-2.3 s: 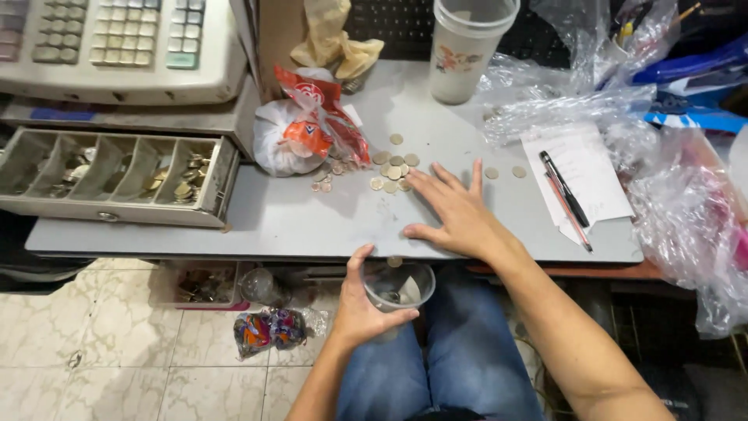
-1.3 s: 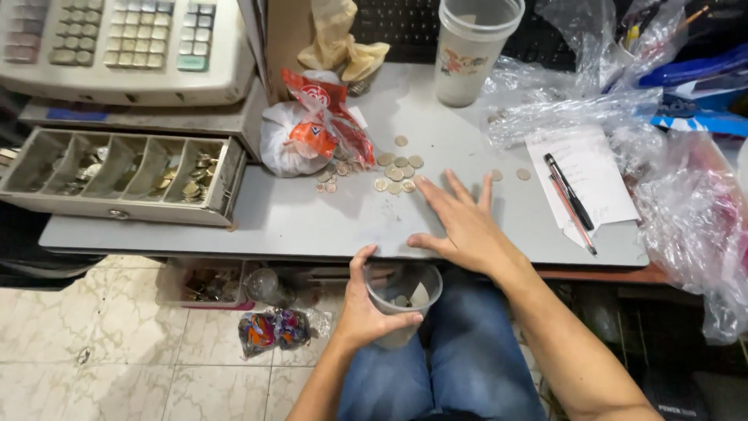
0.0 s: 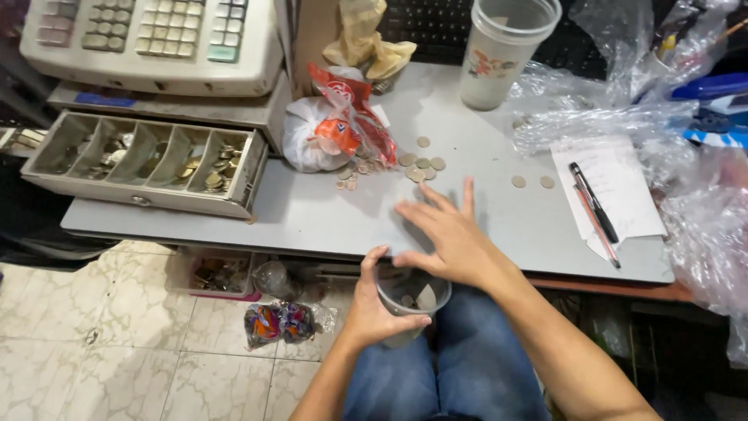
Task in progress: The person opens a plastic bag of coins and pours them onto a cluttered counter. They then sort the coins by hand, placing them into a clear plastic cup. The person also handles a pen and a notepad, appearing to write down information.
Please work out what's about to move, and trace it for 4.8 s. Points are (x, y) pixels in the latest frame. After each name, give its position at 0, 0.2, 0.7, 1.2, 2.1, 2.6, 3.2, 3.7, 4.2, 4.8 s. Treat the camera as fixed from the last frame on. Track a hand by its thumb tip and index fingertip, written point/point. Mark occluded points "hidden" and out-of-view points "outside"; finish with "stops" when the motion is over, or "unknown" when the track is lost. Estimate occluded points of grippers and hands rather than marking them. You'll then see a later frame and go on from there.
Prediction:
clear plastic cup: (410, 296) (413, 295) (413, 297) (413, 295) (415, 295) (414, 293) (416, 298) (418, 297) (415, 298) (401, 319)
pile of coins: (421, 166) (422, 167) (424, 167) (423, 164) (425, 161) (421, 160) (412, 303) (413, 303) (409, 305) (396, 326)
left hand: (426, 321)/(381, 244) (428, 322)/(381, 245) (434, 322)/(387, 246) (432, 324)/(386, 246) (430, 323)/(384, 245) (433, 323)/(388, 246) (433, 321)/(388, 251) (434, 322)/(391, 250) (434, 325)/(390, 251) (422, 357)/(389, 272)
right hand: (394, 263)/(397, 211) (407, 259)/(403, 211) (410, 236)/(419, 184) (410, 256)/(416, 201) (408, 264)/(408, 214) (427, 283)/(424, 234) (406, 224)/(402, 183) (410, 215)/(401, 176) (417, 186)/(420, 144) (504, 219)/(529, 180)

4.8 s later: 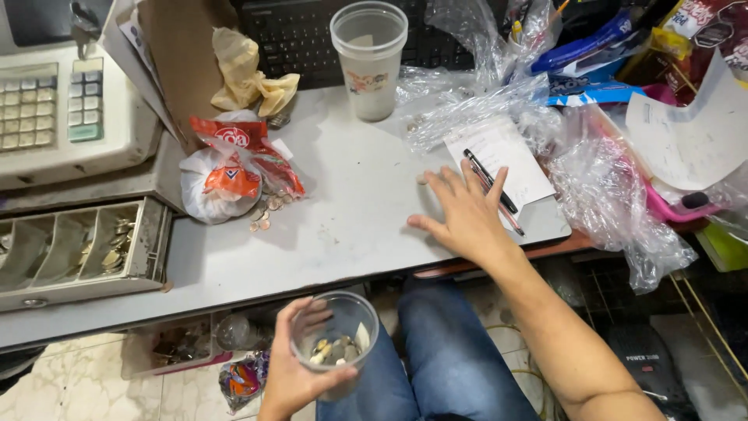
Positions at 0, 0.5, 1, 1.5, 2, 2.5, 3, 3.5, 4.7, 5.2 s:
clear plastic cup: (335, 343) (317, 178) (341, 136) stops
crumpled clear plastic bag: (477, 112) (477, 112) (477, 112) (477, 112) (477, 112) (526, 81) (498, 85) stops
pile of coins: (335, 350) (322, 194) (347, 169) stops
pair of silver coins: (430, 179) (400, 199) stops
left hand: (357, 375)/(313, 299) (358, 197)/(278, 142) (360, 204)/(301, 165) (362, 239)/(345, 220) (348, 252)/(341, 235) (352, 229)/(338, 209) (349, 225)/(336, 209) (164, 272)/(154, 269) (21, 235)/(26, 232) (312, 108)/(302, 109)
right hand: (409, 219)/(425, 176) (436, 208)/(445, 176) (421, 227)/(423, 203) (411, 243)/(400, 206) (416, 177)/(406, 162) (466, 94)/(465, 65) (433, 151)/(419, 124) (220, 208)/(188, 197) (48, 204)/(53, 208) (363, 81)/(361, 77)

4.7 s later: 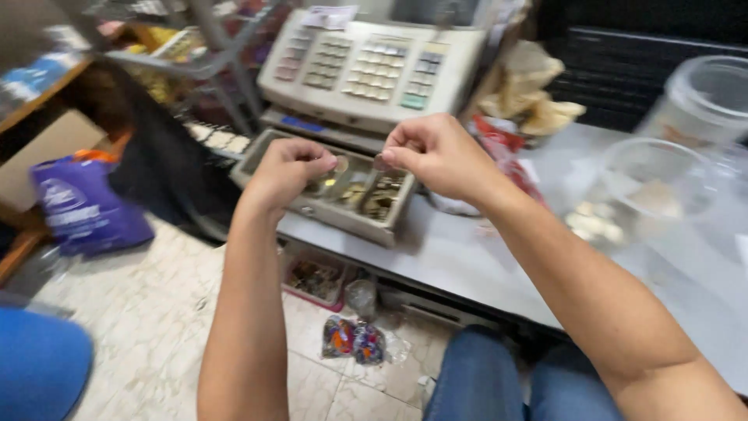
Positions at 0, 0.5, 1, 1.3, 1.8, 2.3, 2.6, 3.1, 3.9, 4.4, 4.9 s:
clear plastic cup: (637, 193) (637, 193) (626, 204) (635, 206) (702, 153) (712, 142) stops
stacked printed plastic cups: (701, 115) (701, 115) (676, 77) (617, 107) stops
red pen: outside outside outside outside outside outside outside outside outside (726, 316) outside
pile of coins: (596, 222) (596, 222) (595, 221) (602, 219) (657, 194) (673, 176) stops
left hand: (332, 165)/(334, 164) (640, 160)/(628, 157) (636, 243)/(591, 217) (648, 244)/(600, 220) (724, 179)/(672, 161) (724, 282)/(726, 277) (722, 347)/(719, 342) outside outside outside outside
right hand: (392, 158)/(390, 162) (719, 153)/(716, 148) (665, 124)/(711, 114) (641, 140)/(674, 87) (702, 258)/(682, 231) outside outside outside outside outside outside

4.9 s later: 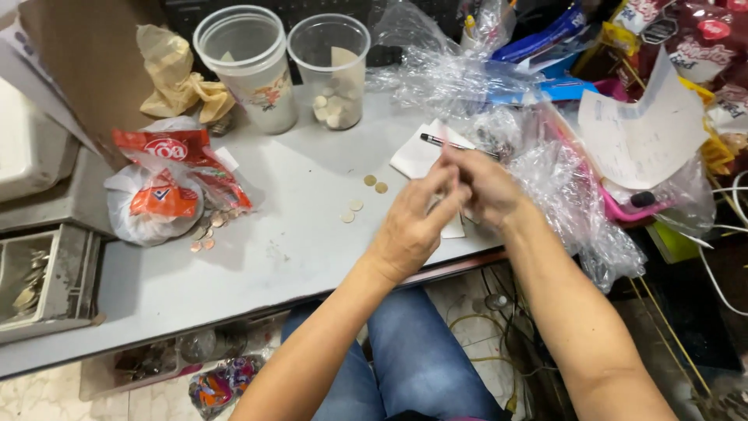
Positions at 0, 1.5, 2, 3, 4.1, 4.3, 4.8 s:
red pen: (448, 158) (455, 141) (454, 141) (459, 138) (400, 153) stops
pair of gold coins: (375, 184) (375, 184) (375, 184) (375, 184) (385, 194) (355, 281) hidden
left hand: (446, 195)/(461, 189) (449, 210)/(428, 180) (450, 209)/(428, 180) (449, 208)/(428, 180) (364, 298)/(376, 302) (355, 296)/(379, 298) (302, 310)/(301, 357)
right hand: (447, 144)/(433, 166) (421, 149)/(423, 147) (422, 147)/(424, 145) (426, 145)/(429, 143) (387, 237)/(377, 209) (378, 324)/(351, 295) (286, 290)/(272, 255)

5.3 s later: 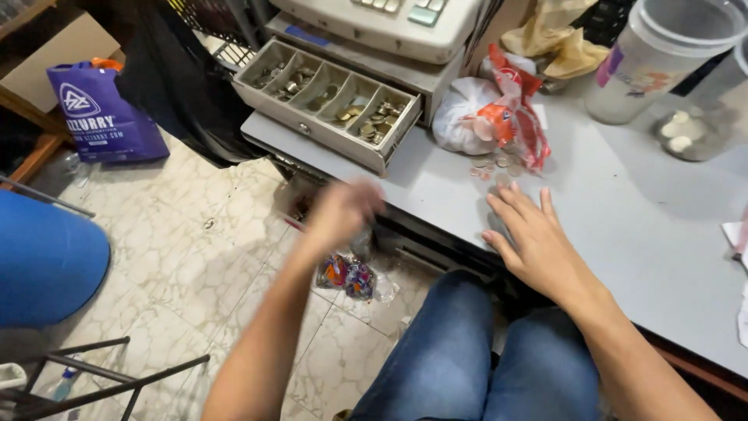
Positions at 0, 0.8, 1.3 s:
left hand: (356, 214)/(381, 198) (400, 146)/(402, 122) (582, 248)/(595, 226)
right hand: (483, 234)/(485, 197) (589, 281)/(598, 253) outside

